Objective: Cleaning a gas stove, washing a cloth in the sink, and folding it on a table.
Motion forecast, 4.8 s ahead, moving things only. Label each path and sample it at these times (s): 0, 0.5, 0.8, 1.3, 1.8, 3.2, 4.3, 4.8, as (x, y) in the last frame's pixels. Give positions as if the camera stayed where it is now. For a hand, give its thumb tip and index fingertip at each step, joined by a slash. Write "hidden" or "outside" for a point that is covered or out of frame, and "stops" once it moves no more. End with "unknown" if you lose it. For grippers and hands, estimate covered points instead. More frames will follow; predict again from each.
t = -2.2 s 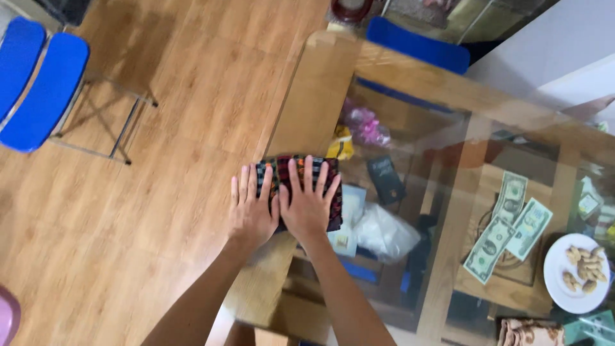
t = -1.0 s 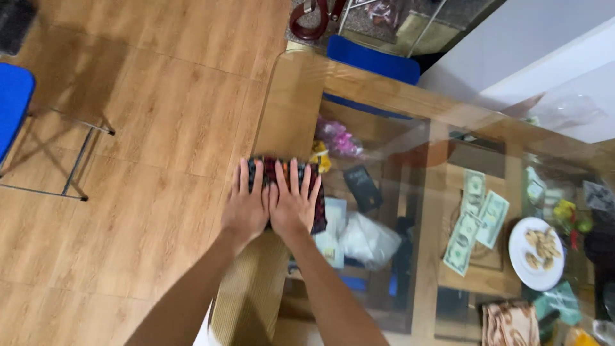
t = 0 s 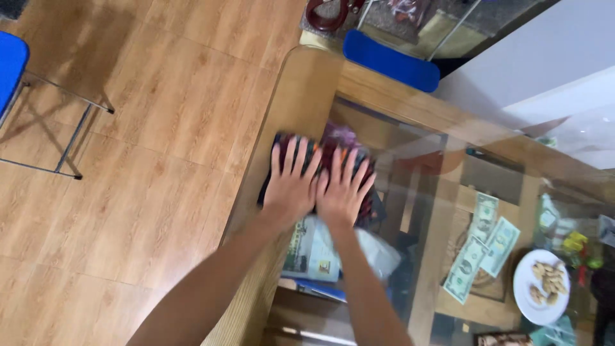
dark multicolored patterned cloth: (319, 176) (346, 157) (353, 86) (369, 153) (363, 198) (353, 274) (303, 251) (372, 308)
left hand: (318, 179)/(317, 149) (347, 156)/(344, 125) (355, 75)/(347, 56) (368, 151)/(373, 129) (364, 198)/(368, 173) (354, 274)/(354, 249) (300, 252)/(296, 227) (379, 311)/(375, 285)
right hand: (324, 174)/(339, 149) (351, 160)/(361, 138) (360, 81)/(366, 62) (372, 152)/(382, 132) (368, 194)/(377, 174) (356, 268)/(364, 245) (307, 244)/(314, 221) (376, 304)/(382, 282)

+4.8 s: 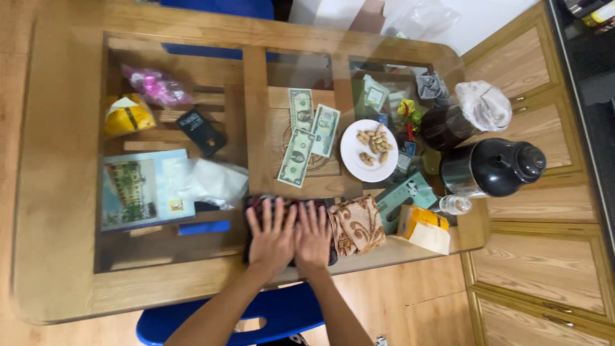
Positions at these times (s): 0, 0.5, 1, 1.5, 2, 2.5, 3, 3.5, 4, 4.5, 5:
dark multicolored patterned cloth: (289, 229) (291, 259) (245, 164) (270, 102) (262, 141) (277, 106) (292, 60) (283, 137) (200, 167) (217, 210) (234, 188)
left hand: (295, 230)/(290, 206) (297, 262)/(301, 237) (246, 162)/(246, 139) (275, 101)/(276, 80) (261, 141)/(266, 121) (277, 98)/(281, 79) (289, 62)/(291, 43) (282, 135)/(285, 115) (199, 174)/(194, 149) (249, 192)/(265, 175) (206, 177)/(217, 170)
right hand: (295, 226)/(300, 204) (304, 252)/(319, 234) (252, 158)/(259, 137) (279, 100)/(285, 83) (271, 138)/(284, 122) (284, 102)/(298, 86) (297, 59)/(309, 43) (286, 129)/(296, 111) (201, 162)/(205, 138) (257, 215)/(273, 214) (245, 207)/(257, 198)

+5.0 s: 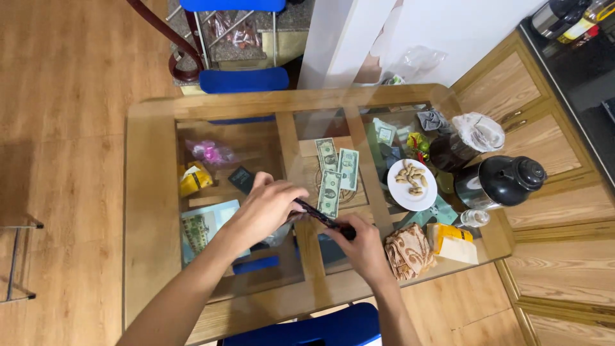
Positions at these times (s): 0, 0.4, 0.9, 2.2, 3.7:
dark multicolored patterned cloth: (317, 214) (294, 225) (283, 217) outside outside
left hand: (294, 207)/(304, 200) (271, 262)/(275, 257) (269, 202)/(268, 194) outside outside
right hand: (328, 231)/(336, 222) (314, 263)/(316, 257) (304, 210)/(308, 202) outside outside

